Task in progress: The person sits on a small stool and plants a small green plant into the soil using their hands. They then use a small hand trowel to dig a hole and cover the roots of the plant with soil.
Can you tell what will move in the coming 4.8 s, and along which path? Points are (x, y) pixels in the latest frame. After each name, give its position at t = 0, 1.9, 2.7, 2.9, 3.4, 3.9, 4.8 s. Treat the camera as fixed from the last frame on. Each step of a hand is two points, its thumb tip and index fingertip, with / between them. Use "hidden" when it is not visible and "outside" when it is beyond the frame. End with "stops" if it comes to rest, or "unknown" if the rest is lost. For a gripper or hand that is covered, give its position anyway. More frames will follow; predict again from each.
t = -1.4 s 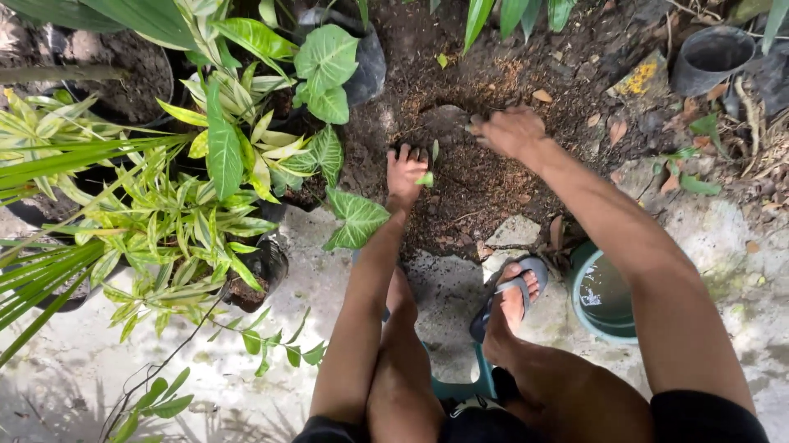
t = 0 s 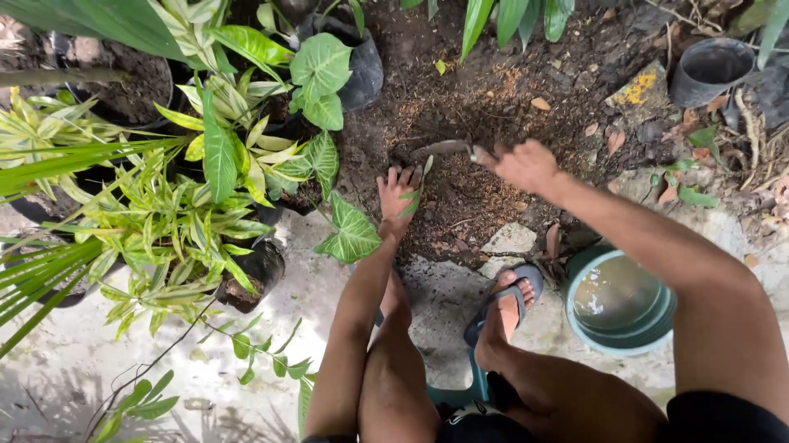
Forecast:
small metal hand trowel with wooden handle: (461, 148) (479, 147) (473, 176) (472, 179) (467, 176) (478, 174) (468, 176)
small green seedling: (417, 188) (409, 185) (412, 173) (412, 175) (400, 167) (393, 159) (387, 159)
left hand: (388, 183)/(403, 175) (428, 176)/(411, 176) (429, 173)/(410, 173) (429, 172)/(410, 172) (427, 168)/(408, 169) (372, 160)/(396, 147) (417, 165)/(399, 164)
right hand: (509, 173)/(496, 158) (529, 163)/(492, 151) (478, 194)/(485, 183) (475, 196)/(480, 182) (471, 215)/(473, 195) (491, 205)/(493, 188) (502, 207)/(478, 191)

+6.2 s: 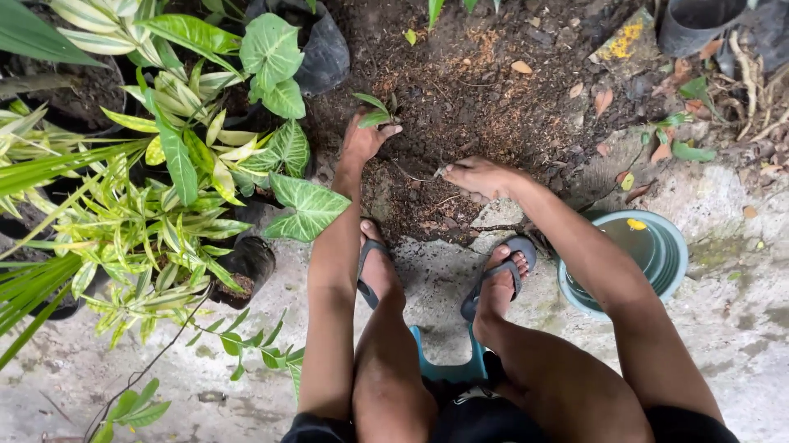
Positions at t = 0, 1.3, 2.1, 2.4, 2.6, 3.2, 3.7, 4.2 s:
small metal hand trowel with wooden handle: (434, 172) (456, 186) (438, 158) (431, 176) (435, 176) (457, 173) (432, 168) (432, 162)
small green seedling: (378, 112) (378, 110) (389, 104) (383, 101) (371, 99) (362, 109) (394, 86) (357, 129)
left hand: (403, 131)/(386, 122) (400, 125)/(384, 120) (417, 119)/(405, 120) (409, 113)/(401, 112) (396, 110)/(390, 109) (389, 122)/(382, 122) (408, 113)/(399, 117) (379, 134)/(368, 137)
right hand: (450, 172)/(453, 183) (480, 194)/(473, 205) (449, 162)/(458, 167) (444, 179)/(454, 176) (455, 178)/(455, 185) (476, 169)/(481, 173) (450, 168)/(450, 176) (448, 171)/(441, 174)

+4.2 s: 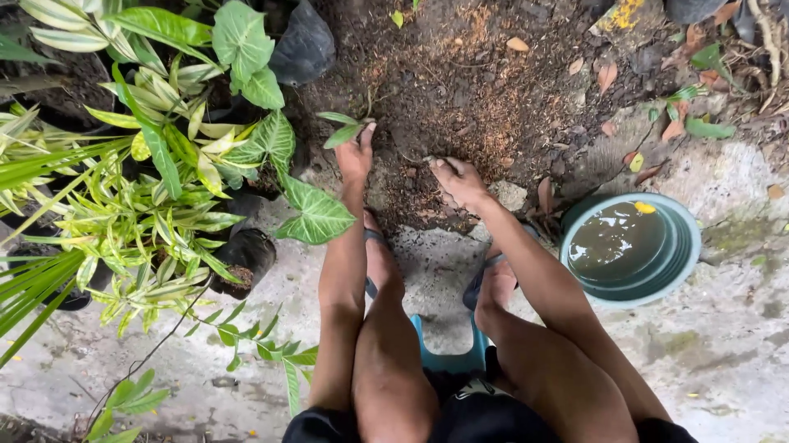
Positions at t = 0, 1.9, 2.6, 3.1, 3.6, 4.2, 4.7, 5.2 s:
small metal hand trowel with wooden handle: (425, 158) (435, 70) (431, 49) (430, 77) (432, 71) (422, 62) (459, 93) (411, 87)
small green seedling: (350, 126) (420, 151) (408, 154) (410, 159) (412, 156) (407, 157) (405, 156) (424, 154)
left hand: (371, 130)/(362, 133) (416, 129)/(422, 116) (361, 141)/(401, 124) (394, 140)/(402, 126) (400, 128)/(406, 119) (418, 162)/(404, 124) (404, 151)/(405, 136) (415, 149)/(417, 131)
right hand: (441, 166)/(435, 169) (460, 77)/(474, 81) outside/(454, 2) (466, 94)/(481, 91) (459, 79)/(475, 68) (480, 37)/(446, 33) (518, 91)/(502, 90) (455, 68)/(436, 63)

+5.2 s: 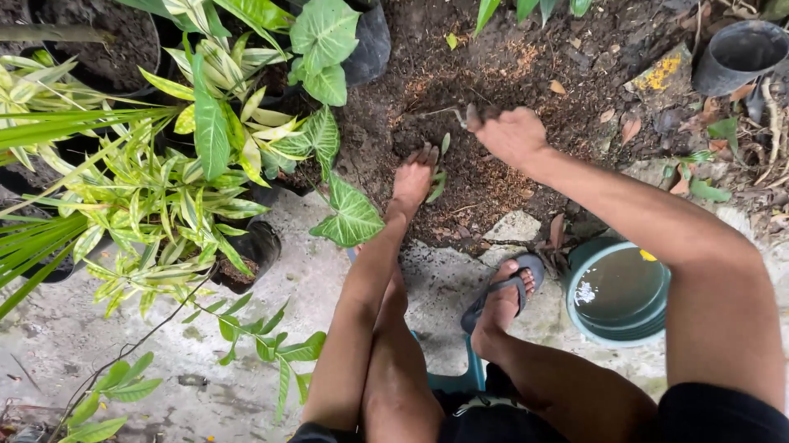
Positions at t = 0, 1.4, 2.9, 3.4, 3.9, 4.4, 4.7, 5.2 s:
small metal hand trowel with wooden handle: (455, 113) hidden (497, 176) (458, 147) stops
small green seedling: (439, 175) (453, 188) (413, 145) (427, 177) (436, 174) (450, 168) (459, 159) (465, 155)
left hand: (431, 169)/(436, 152) (449, 186)/(445, 157) (427, 170)/(420, 167) (436, 191)/(436, 190) (434, 192)/(442, 180) (429, 145)/(451, 154) (442, 136)/(462, 149) (447, 133)/(462, 143)
right hand: (503, 104)/(481, 95) (443, 123)/(453, 126) (502, 171)/(514, 171) (408, 136)/(426, 140) (417, 135)/(432, 142) (424, 137)/(434, 139) (428, 137)/(441, 143) (431, 136)/(444, 144)

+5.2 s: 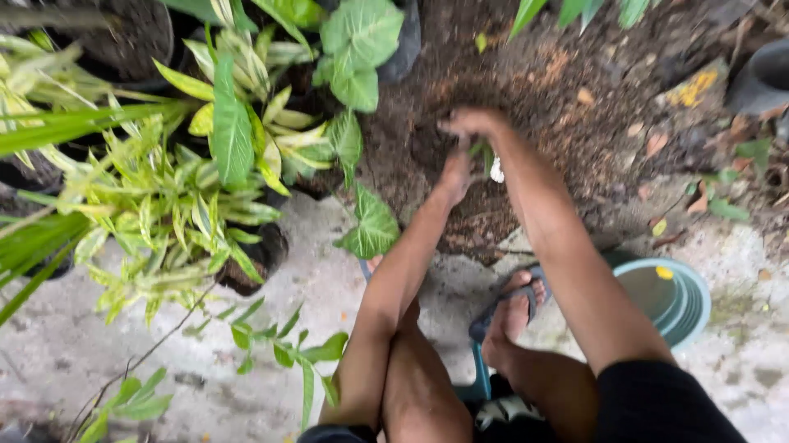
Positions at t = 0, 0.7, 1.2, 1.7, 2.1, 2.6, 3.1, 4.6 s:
small green seedling: (482, 154) (459, 186) (454, 193) (448, 195) (448, 198) (430, 197) (434, 192) (442, 202)
left hand: (466, 130)/(479, 141) (442, 126)/(444, 138) (431, 129)/(439, 137) (424, 130)/(432, 139) (420, 130)/(428, 141) (437, 141)/(440, 149) (419, 143)/(439, 150) (439, 145)/(451, 150)
right hand: (446, 132)/(459, 141) (440, 144)/(448, 141) (430, 149)/(441, 145) (418, 153)/(433, 151) (413, 150)/(430, 155) (458, 132)/(467, 126) (434, 136)/(439, 139) (441, 130)/(434, 138)

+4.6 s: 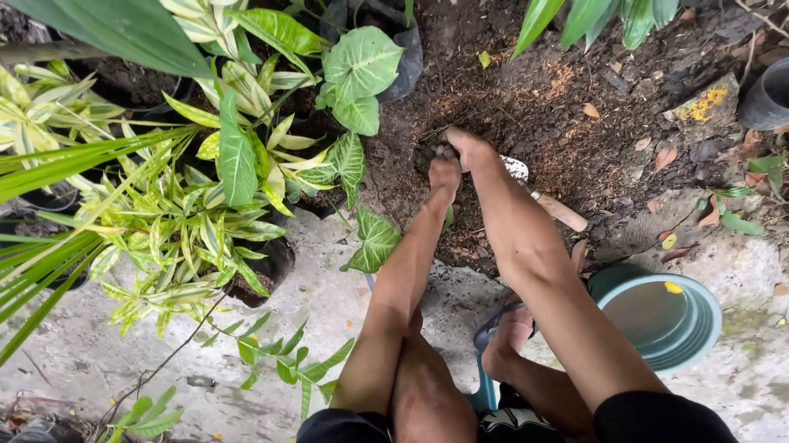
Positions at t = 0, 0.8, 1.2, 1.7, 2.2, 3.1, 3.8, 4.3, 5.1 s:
small metal hand trowel with wooden handle: (536, 194) (536, 194) (536, 194) (541, 201) (522, 218) (492, 220) (586, 215) (563, 168) (554, 163)
small green seedling: (449, 213) (452, 203) (451, 196) (372, 157) (390, 117) (419, 199) (406, 122) (405, 171) (403, 178)
left hand: (446, 155)/(458, 160) (449, 159)/(465, 169) (459, 155)/(455, 162) (417, 148)/(416, 149) (425, 135)/(424, 139) (412, 137)/(401, 153) (425, 134)/(414, 128) (436, 165)/(427, 160) (433, 158)/(429, 149)
right hand: (448, 140)/(441, 148) (435, 136)/(434, 140) (471, 137)/(486, 133) (532, 206)/(550, 185) (506, 196)/(509, 203) (491, 202)/(495, 201) (516, 207)/(516, 190) (509, 171)/(506, 185) (510, 161)/(508, 152)

